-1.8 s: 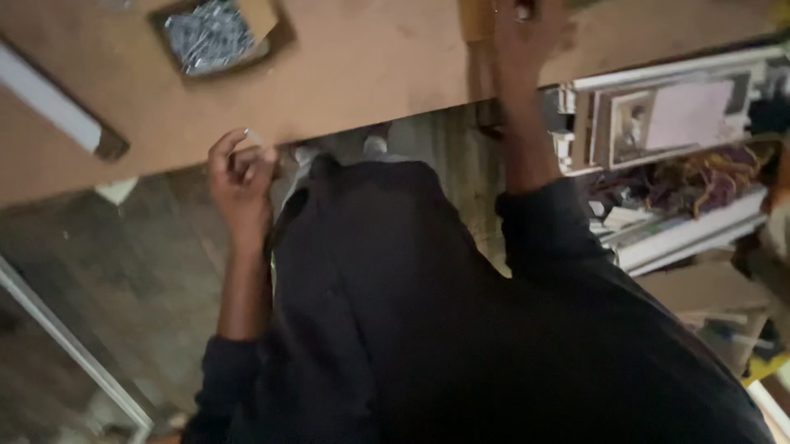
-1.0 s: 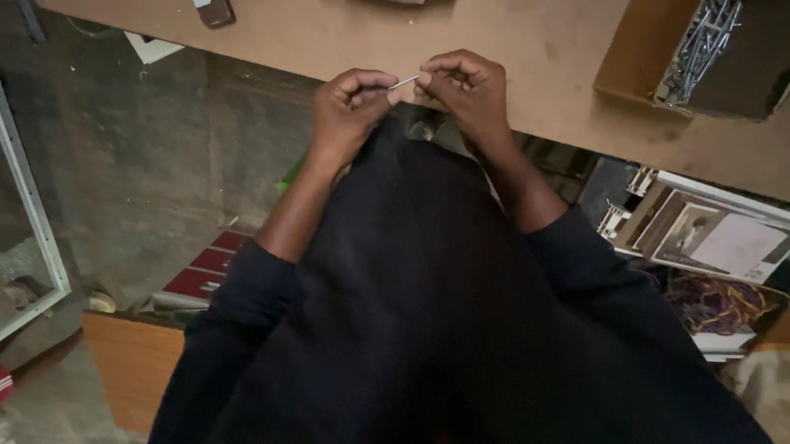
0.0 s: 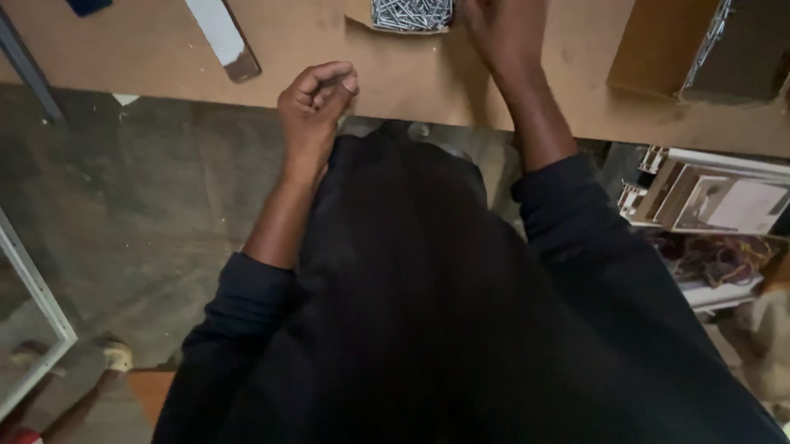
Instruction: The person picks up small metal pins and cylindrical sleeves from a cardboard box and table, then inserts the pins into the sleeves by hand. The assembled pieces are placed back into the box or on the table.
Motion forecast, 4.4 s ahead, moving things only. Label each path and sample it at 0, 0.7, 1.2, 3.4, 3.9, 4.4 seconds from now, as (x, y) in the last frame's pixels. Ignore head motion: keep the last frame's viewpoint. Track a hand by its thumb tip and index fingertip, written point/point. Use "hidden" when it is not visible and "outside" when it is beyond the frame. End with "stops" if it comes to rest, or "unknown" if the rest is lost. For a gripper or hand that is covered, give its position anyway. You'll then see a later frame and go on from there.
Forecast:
left hand: (349, 80)/(346, 67) (294, 28)/(297, 14) (274, 27)/(277, 15) (284, 36)/(289, 23) (284, 45)/(288, 35) (290, 41)/(292, 29)
right hand: outside (426, 37)/(438, 18) (433, 24)/(450, 16) unknown

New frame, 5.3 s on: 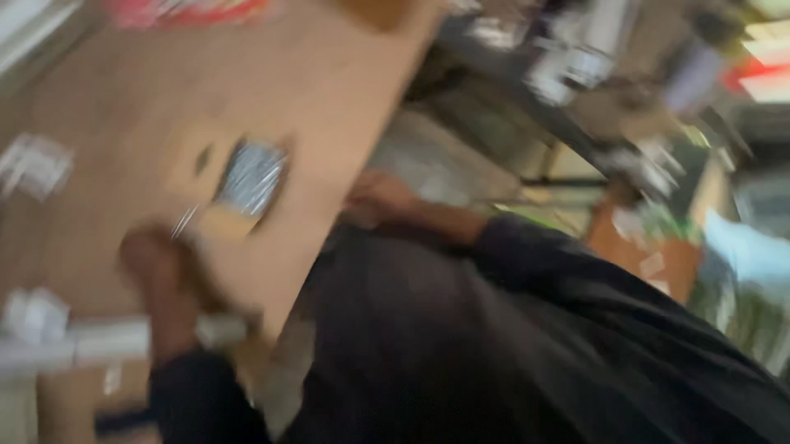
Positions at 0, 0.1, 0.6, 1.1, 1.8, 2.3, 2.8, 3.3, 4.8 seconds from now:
small silver metal pin: hidden hidden hidden (210, 258) (378, 183) (344, 172) (308, 193) (316, 193) (316, 153)
small silver metal pin: hidden hidden hidden hidden (378, 177) (367, 158) (316, 136) (323, 137) (337, 114)
left hand: (168, 214)/(163, 229) (183, 229)/(166, 237) (184, 231)/(176, 236) (223, 249)/(229, 250) (390, 184)/(382, 178) (359, 174)/(351, 170) (318, 195)/(285, 200) (327, 192)/(301, 193) (323, 156)/(296, 153)
right hand: (343, 207)/(339, 201) (345, 214)/(351, 207) (354, 212)/(348, 206) (354, 146)/(355, 142) (378, 168)/(368, 169) (377, 152)/(374, 143) (328, 136)/(293, 133) (336, 136)/(307, 135) (341, 116)/(309, 107)

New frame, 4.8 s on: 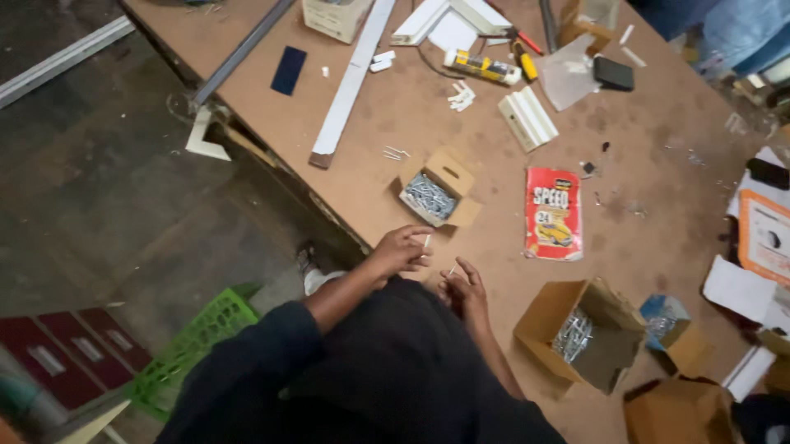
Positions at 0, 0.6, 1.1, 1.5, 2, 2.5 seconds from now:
small silver metal pin: (427, 242) (356, 204) (337, 190) hidden hidden hidden
small silver metal pin: (452, 271) (378, 241) hidden hidden hidden hidden
left hand: (425, 245)/(430, 229) (354, 211)/(362, 198) (333, 193)/(345, 186) (351, 215)/(364, 211) (335, 219)/(344, 210) (332, 200)/(340, 195)
right hand: (451, 271)/(459, 253) (375, 241)/(385, 232) unknown

